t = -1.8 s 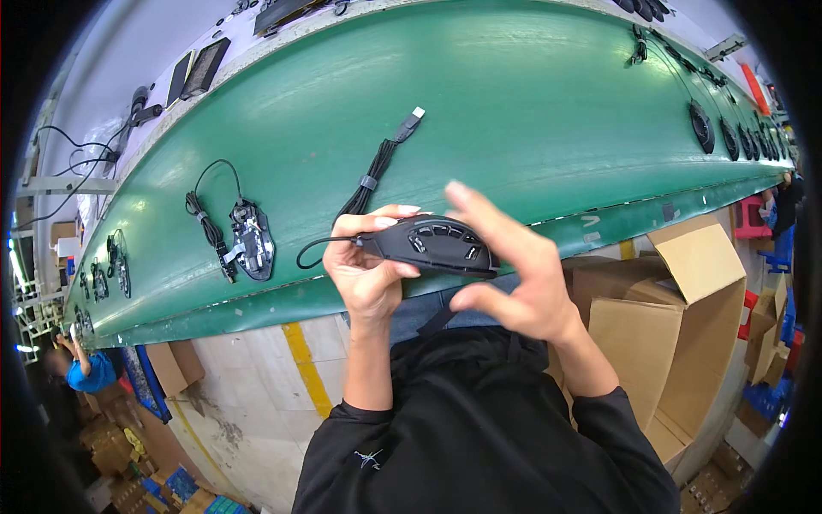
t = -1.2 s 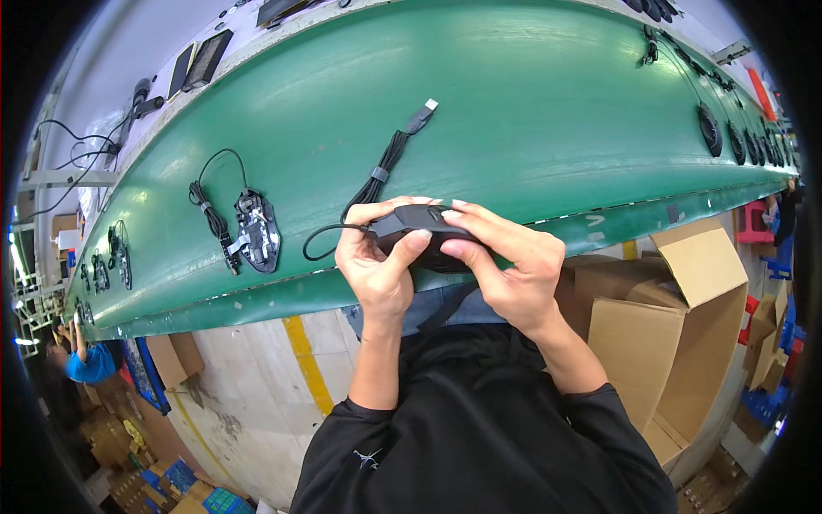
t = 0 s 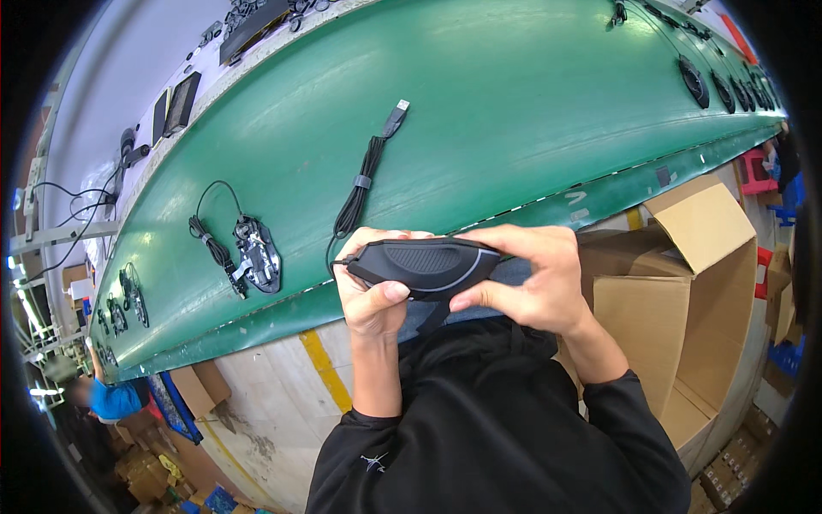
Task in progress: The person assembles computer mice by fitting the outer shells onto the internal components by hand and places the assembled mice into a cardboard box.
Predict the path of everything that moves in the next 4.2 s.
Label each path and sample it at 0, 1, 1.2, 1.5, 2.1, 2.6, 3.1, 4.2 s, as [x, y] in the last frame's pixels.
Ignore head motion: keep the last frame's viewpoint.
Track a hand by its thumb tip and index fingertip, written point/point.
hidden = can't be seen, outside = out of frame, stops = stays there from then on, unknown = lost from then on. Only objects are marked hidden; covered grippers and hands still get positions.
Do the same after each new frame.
black wired mouse: [421, 265] [444, 210] [442, 213] [519, 28] [598, 86] stops
wired mouse base with circuit board: [258, 254] [258, 254] [258, 254] [258, 254] [272, 248] [284, 225] [298, 241] [312, 235]
left hand: [405, 295]/[394, 236] [369, 194]/[424, 162] [386, 189]/[425, 154] [359, 203]/[391, 179] [268, 226]/[254, 244] [244, 291]/[254, 283] [279, 246]/[281, 215] [329, 239]/[303, 197]
right hand: [457, 294]/[461, 241] [473, 249]/[475, 186] [480, 240]/[481, 172] [556, 55]/[551, 39] [299, 288]/[288, 259] [263, 278]/[258, 266] [311, 234]/[289, 201] [338, 256]/[322, 232]

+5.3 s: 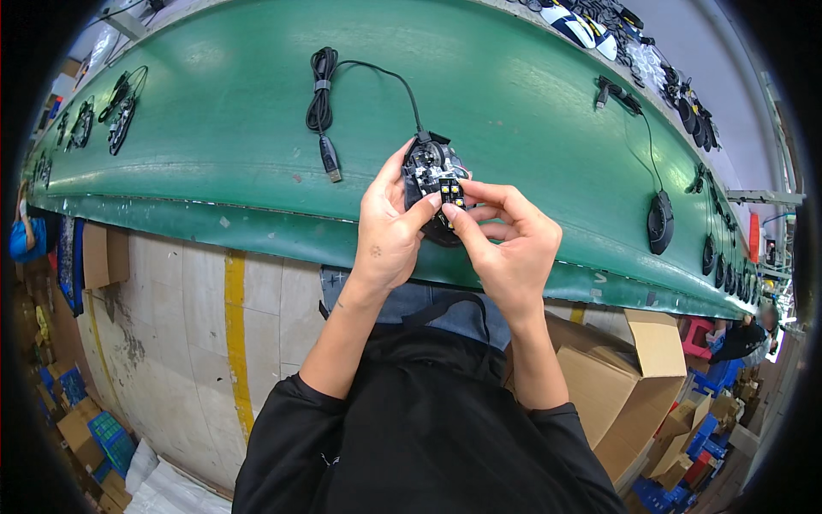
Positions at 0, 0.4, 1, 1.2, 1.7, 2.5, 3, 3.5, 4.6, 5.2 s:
wired mouse base with circuit board: [435, 186] [433, 182] [421, 174] [417, 171] [439, 202] [456, 216] [400, 176] [407, 163] [502, 212] [523, 229]
black mouse top shell: hidden hidden hidden hidden hidden [549, 439] [558, 422] [577, 415] [588, 188] [543, 240]
left hand: [444, 194]/[428, 140] [432, 190]/[426, 141] [420, 202]/[417, 137] [440, 196]/[412, 129] [426, 211]/[413, 141] [434, 183]/[427, 142] [394, 135]/[411, 126] [404, 150]/[417, 119] [476, 182]/[491, 151] [483, 191]/[505, 157]
right hand: [456, 206]/[466, 184] [451, 206]/[461, 185] [442, 214]/[438, 184] [434, 209]/[442, 164] [659, 383]/[663, 375] [551, 395]/[564, 399] [548, 422]/[558, 425] [558, 426]/[572, 418] [550, 196]/[582, 160] [493, 263]/[527, 201]

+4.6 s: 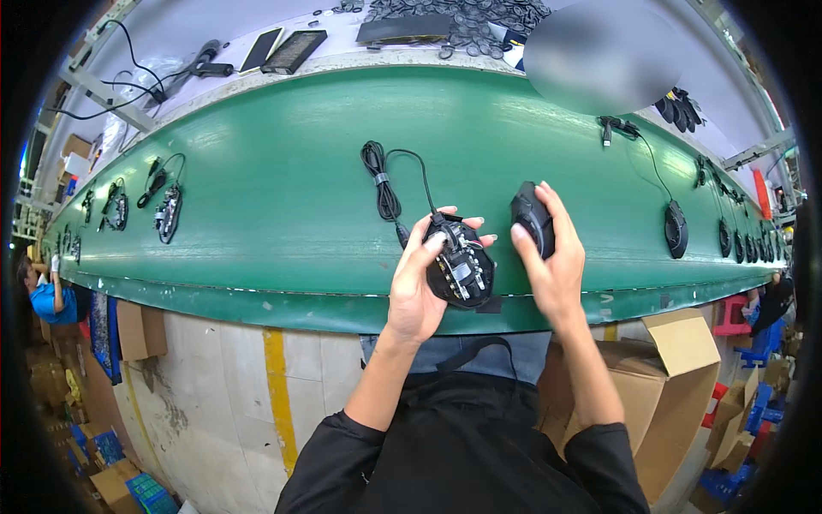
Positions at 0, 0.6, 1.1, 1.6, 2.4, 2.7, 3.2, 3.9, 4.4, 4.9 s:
wired mouse base with circuit board: [457, 261] [473, 271] [478, 272] [475, 278] [486, 294] [496, 297] [503, 302] [487, 292] [500, 284] [515, 291]
black mouse top shell: [532, 221] [483, 277] [487, 276] [487, 281] [499, 302] [511, 305] [514, 308] [500, 282] [513, 266] [523, 280]
left hand: [441, 240]/[454, 208] [444, 246]/[467, 212] [447, 247]/[465, 211] [441, 252]/[468, 211] [438, 295]/[458, 265] [429, 294]/[452, 267] [480, 304]/[487, 270] [485, 304]/[472, 256] [492, 278]/[476, 235] [512, 304]/[505, 263]
right hand: [518, 233]/[541, 193] [471, 304]/[483, 246] [479, 302]/[489, 240] [471, 303]/[479, 244] [491, 342]/[516, 285] [506, 342]/[528, 288] [514, 337]/[531, 285] [501, 311]/[521, 266] [500, 302]/[524, 256] [510, 307]/[526, 257]

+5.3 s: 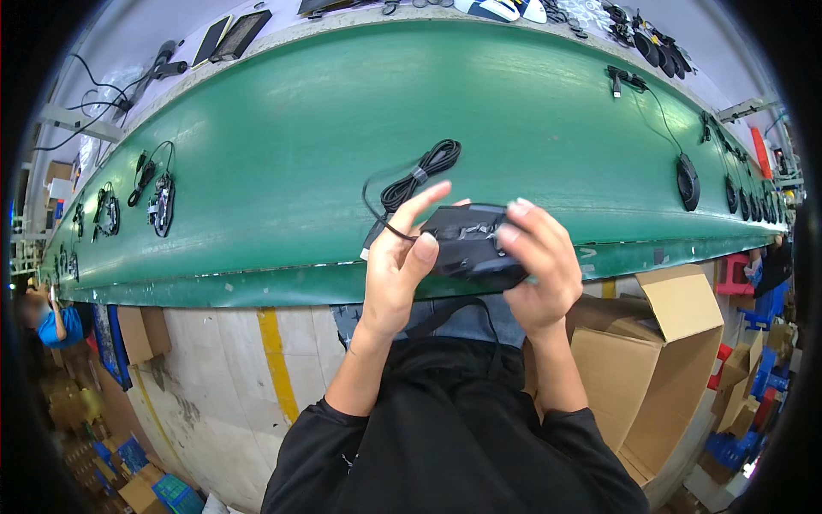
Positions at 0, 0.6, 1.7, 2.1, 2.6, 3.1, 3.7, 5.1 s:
wired mouse base with circuit board: [473, 242] [464, 281] [645, 165] [663, 172] stops
black mouse top shell: [477, 248] [463, 290] [645, 165] [663, 172] stops
wired mouse base with circuit board: [623, 32] [623, 32] [623, 32] [631, 40] outside [554, 94] [450, 238] [461, 281]
left hand: [451, 239]/[442, 186] [437, 305]/[439, 238] [435, 227]/[437, 219] [416, 257]/[420, 247] [431, 230]/[433, 224] [358, 100]/[428, 101] [414, 198]/[443, 162] [425, 253]/[447, 207]
right hand: [496, 250]/[500, 222] [482, 319]/[502, 253] [661, 149]/[676, 152] [638, 48]/[637, 53] outside [607, 142]/[588, 119] [491, 234]/[498, 223] [609, 337]/[619, 332]

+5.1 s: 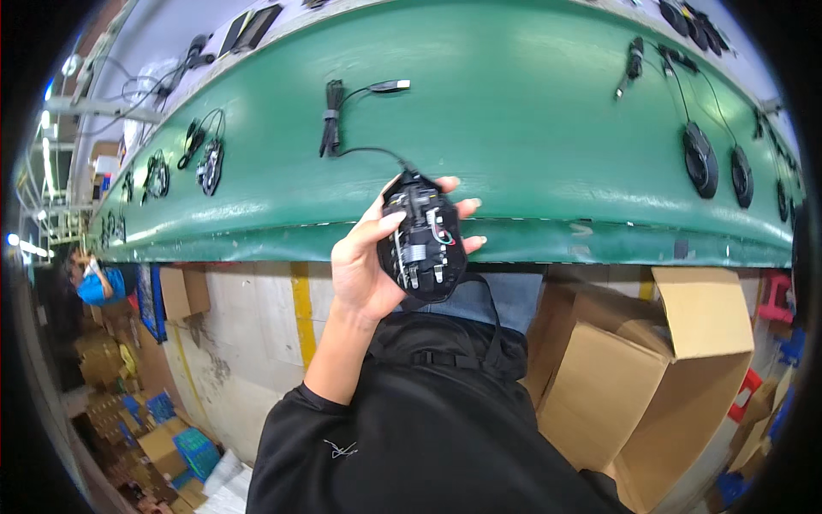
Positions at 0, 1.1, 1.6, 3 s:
wired mouse base with circuit board: [421, 238] [325, 163] [313, 165] [310, 169]
black mouse top shell: hidden [583, 301] [642, 336] [450, 81]
left hand: [388, 209]/[421, 168] [331, 134]/[350, 118] [323, 134]/[345, 113] [356, 154]/[395, 157]
right hand: [638, 335]/[649, 332] [592, 344]/[597, 345] [628, 342]/[643, 343] [382, 144]/[386, 137]

